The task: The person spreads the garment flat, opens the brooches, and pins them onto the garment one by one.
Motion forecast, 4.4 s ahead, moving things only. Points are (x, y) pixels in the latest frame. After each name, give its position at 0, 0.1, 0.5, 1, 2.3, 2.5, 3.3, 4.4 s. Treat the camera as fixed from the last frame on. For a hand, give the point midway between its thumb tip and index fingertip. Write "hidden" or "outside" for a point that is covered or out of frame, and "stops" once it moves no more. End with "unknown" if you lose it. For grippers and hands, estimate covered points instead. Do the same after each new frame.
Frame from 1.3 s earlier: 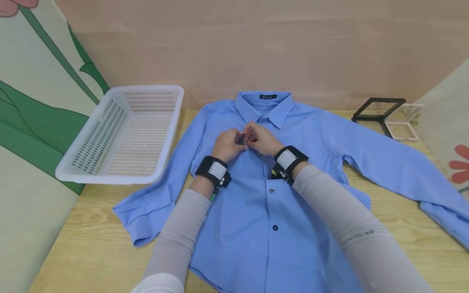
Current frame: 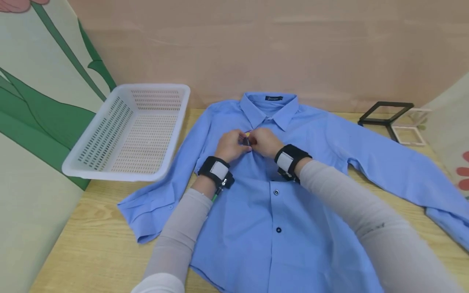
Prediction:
right hand: (262, 146) (262, 146) (262, 145) (262, 145) (262, 144) (262, 144) (262, 144) (284, 148)

